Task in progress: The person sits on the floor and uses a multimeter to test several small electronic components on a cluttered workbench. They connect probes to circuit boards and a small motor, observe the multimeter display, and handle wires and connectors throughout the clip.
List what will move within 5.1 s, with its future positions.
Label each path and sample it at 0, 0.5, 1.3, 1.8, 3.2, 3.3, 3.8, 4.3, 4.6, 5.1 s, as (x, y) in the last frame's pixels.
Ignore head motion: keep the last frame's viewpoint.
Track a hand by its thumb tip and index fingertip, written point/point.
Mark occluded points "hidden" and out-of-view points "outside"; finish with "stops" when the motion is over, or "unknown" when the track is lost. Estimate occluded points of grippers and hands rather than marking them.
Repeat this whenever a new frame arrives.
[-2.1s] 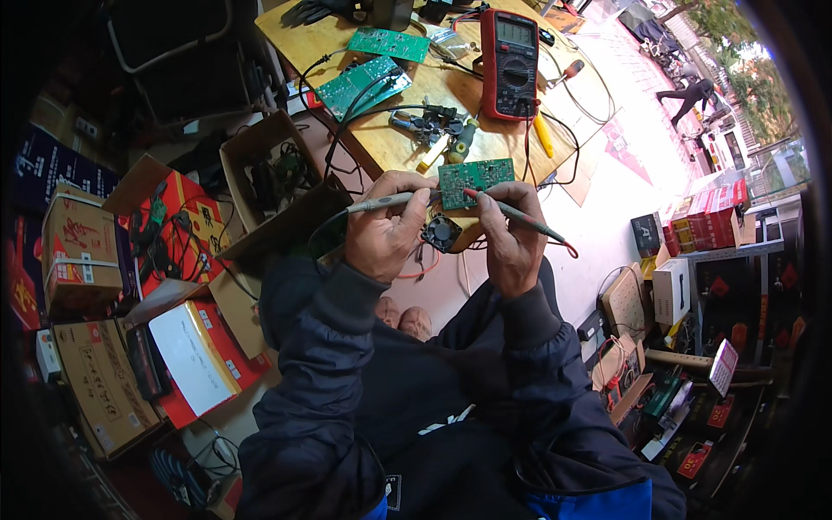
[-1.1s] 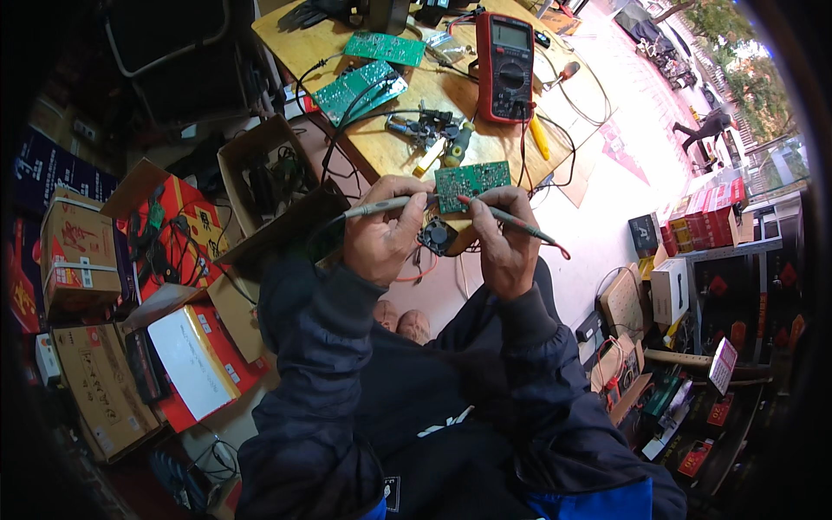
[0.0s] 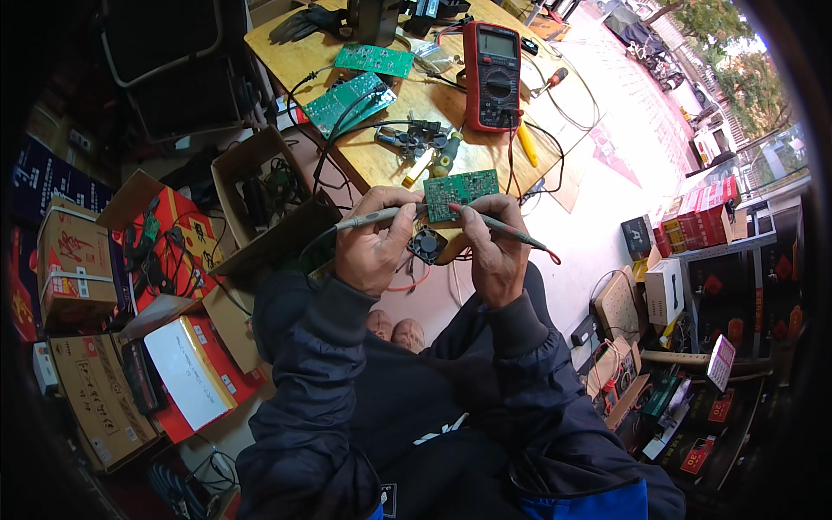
green circuit board with components: (462, 194) (462, 194) (462, 194) (462, 194) (445, 170) (444, 168) (453, 190) stops
gray probe with black lead: (374, 217) (374, 217) (375, 216) (362, 207) (349, 167) (345, 169) (347, 179) (346, 172) (363, 175) (367, 181)
gray probe with red lead: (499, 225) (499, 226) (498, 224) (512, 223) (537, 173) (537, 174) (527, 213) (527, 224) (536, 232) (514, 219)
left hand: (405, 210)/(415, 201) (406, 208)/(414, 204) (407, 209)/(415, 201) (399, 198)/(409, 194) (338, 155)/(365, 157) (337, 154)/(366, 151) (362, 170)/(377, 176) (376, 162)/(384, 165) (395, 168)/(397, 169) (404, 173)/(404, 171)
right hand: (468, 212)/(472, 210) (466, 213)/(470, 210) (466, 213)/(470, 210) (485, 208)/(488, 200) (488, 169)/(504, 147) (489, 169)/(504, 147) (484, 207)/(503, 181) (485, 208)/(505, 184) (505, 197)/(503, 178) (483, 202)/(490, 194)

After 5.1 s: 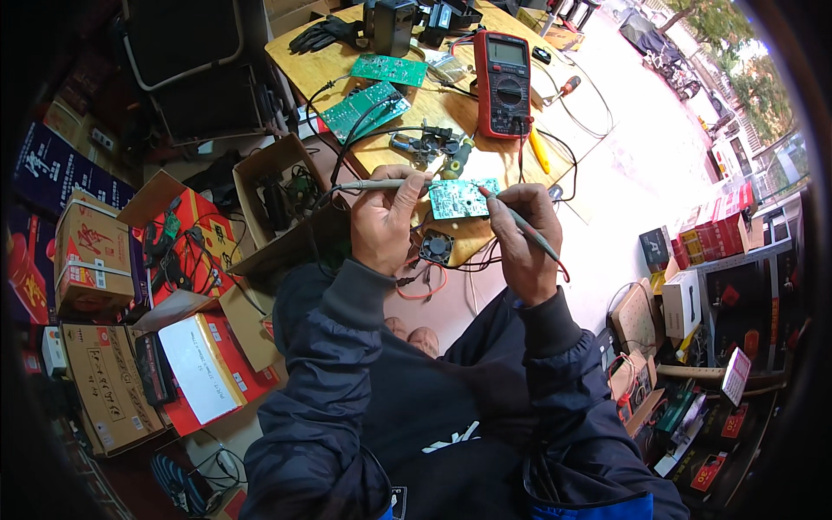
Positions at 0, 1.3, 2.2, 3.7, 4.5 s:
gray probe with red lead: (524, 224) (502, 220) stops
right hand: (493, 207)/(501, 198) (471, 206)/(476, 202) stops

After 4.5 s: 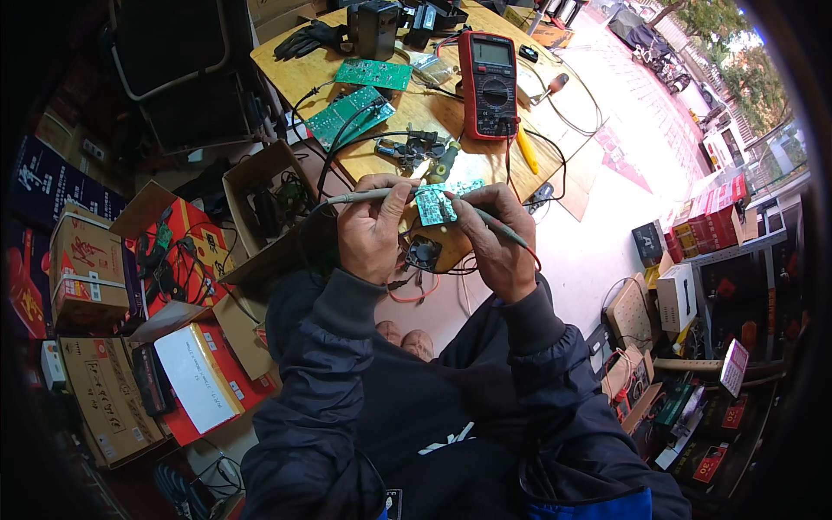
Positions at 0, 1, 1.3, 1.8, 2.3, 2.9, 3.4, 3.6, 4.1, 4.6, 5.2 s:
gray probe with black lead: (369, 195) (370, 194) (356, 193) (356, 192) (352, 195) stops
gray probe with red lead: (491, 221) (493, 221) (512, 226) (529, 235) (530, 247) (529, 248) (528, 240) (529, 239) (528, 239) (536, 245) (535, 254)
left hand: (404, 188)/(405, 183) (404, 186)/(404, 181) (388, 182)/(392, 180) (384, 182)/(391, 183) (375, 184)/(389, 186) (377, 185)/(390, 186) (375, 184)/(387, 185) (375, 185)/(387, 186) (377, 183)/(389, 186) (372, 181)/(390, 187) (371, 182)/(383, 185)
right hand: (460, 207)/(465, 204) (460, 206)/(464, 203) (480, 205)/(485, 201) (503, 214)/(509, 194) (494, 230)/(512, 205) (494, 230)/(513, 205) (498, 223)/(512, 199) (498, 222)/(511, 199) (498, 225)/(513, 200) (505, 229)/(520, 207) (506, 237)/(521, 216)

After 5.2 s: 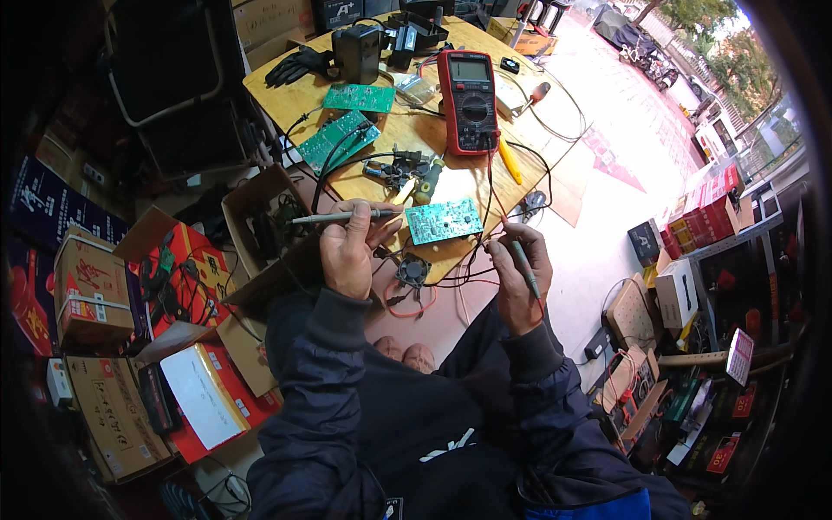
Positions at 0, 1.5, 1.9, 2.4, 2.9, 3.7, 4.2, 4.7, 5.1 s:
green circuit board with components: (445, 220) (445, 220) (445, 220) (445, 220) (445, 224) (445, 225) (445, 223) (438, 216) (416, 227)
gray probe with black lead: (338, 217) (316, 223) (333, 247) (382, 253) (383, 251) (378, 253) (376, 251) (350, 240) (310, 262)
gray probe with red lead: (523, 263) (566, 274) (557, 271) (547, 270) (543, 270) (534, 271) (522, 260) (535, 263) (519, 254)
small black cooling fan: (412, 269) (412, 269) (412, 269) (412, 269) (412, 269) (412, 269) (412, 269) (407, 272) (393, 299)
black power cable: (471, 274) (472, 272) (472, 272) (473, 273) (472, 273) (472, 274) (472, 271) (464, 264) (453, 305)
left hand: (360, 203)/(373, 205) (330, 206)/(356, 213) (354, 217)/(364, 205) (433, 258)/(407, 204) (425, 250)/(405, 207) (423, 252)/(406, 209) (422, 251)/(402, 209) (398, 227)/(382, 209) (355, 226)/(359, 233)
right hand: (493, 248)/(507, 226) (553, 246)/(539, 239) (541, 242)/(529, 232) (526, 240)/(518, 229) (519, 243)/(514, 232) (497, 256)/(512, 226) (486, 250)/(503, 218) (495, 244)/(511, 216) (481, 238)/(493, 204)

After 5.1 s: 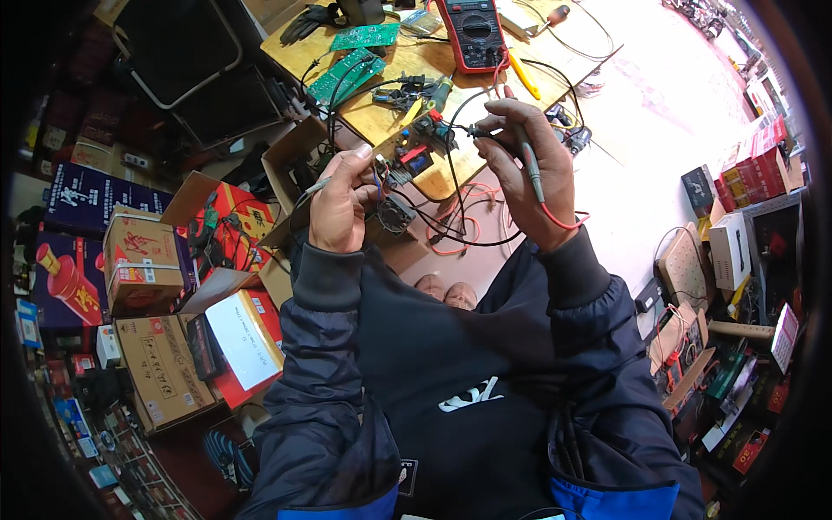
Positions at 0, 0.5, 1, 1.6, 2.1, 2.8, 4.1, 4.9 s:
green circuit board with components: (416, 140) (424, 152) (428, 156) (429, 154) (341, 117) (180, 108) (439, 125) (443, 129)
gray probe with black lead: (320, 186) (325, 181) (332, 194) (333, 191) (290, 178) (160, 201) (377, 166) (387, 166)
gray probe with red lead: (529, 162) (533, 178) (493, 225) (641, 213) (648, 225) (598, 231) (625, 210) (527, 174)
small black cooling fan: (395, 213) (404, 217) (428, 220) (421, 219) (366, 189) (219, 225) (420, 190) (409, 182)
black power cable: (463, 221) (466, 230) (535, 172) (577, 178) (497, 144) (341, 127) (517, 184) (486, 185)
left hand: (360, 148)/(368, 155) (366, 154)/(364, 161) (368, 160)/(371, 166) (373, 164)/(365, 163) (274, 154)/(294, 148) (131, 172)/(179, 137) (419, 153)/(395, 130) (436, 178)/(396, 137)
right hand: (485, 146)/(492, 109) (497, 164)/(513, 128) (462, 209)/(491, 178) (601, 183)/(620, 157) (622, 199)/(635, 177) (569, 218)/(584, 193) (602, 195)/(611, 180) (501, 162)/(505, 138)

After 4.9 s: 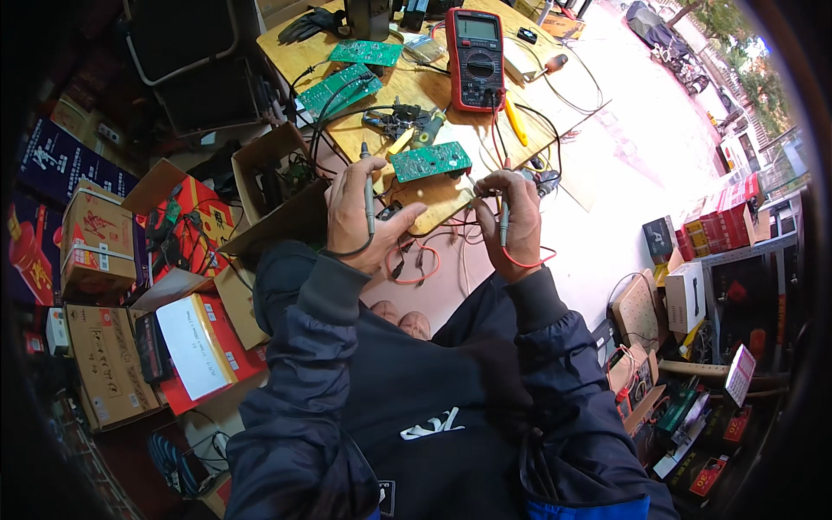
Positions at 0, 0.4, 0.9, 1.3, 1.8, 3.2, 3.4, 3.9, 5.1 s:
green circuit board with components: (430, 162) (432, 164) (435, 179) (438, 165) (436, 168) (441, 179) (443, 176) (443, 178) (428, 180)
gray probe with black lead: (368, 192) (367, 220) (335, 217) (325, 194) (323, 195) (329, 204) (330, 204) (330, 198) (375, 136)
gray probe with red lead: (504, 218) (524, 214) (546, 201) (533, 158) (536, 162) (521, 181) (520, 181) (522, 186) (475, 167)
small black cooling fan: (389, 213) (389, 213) (361, 196) (365, 171) (362, 169) (372, 176) (373, 176) (370, 170) (424, 140)
black power cable: (462, 224) (453, 271) (449, 303) (456, 289) (450, 313) (452, 288) (454, 285) (455, 274) (439, 256)
left hand: (414, 211)/(382, 164) (394, 233)/(379, 186) (373, 201)/(359, 182) (359, 175)/(348, 161) (357, 178)/(346, 162) (369, 193)/(351, 169) (364, 188)/(353, 168) (356, 173)/(352, 161) (418, 138)/(414, 113)
right hand: (480, 203)/(489, 181) (486, 188)/(501, 173) (503, 176)/(512, 165) (492, 148)/(501, 142) (493, 149)/(498, 144) (475, 183)/(490, 159) (474, 184)/(491, 160) (476, 185)/(497, 158) (430, 163)/(447, 125)

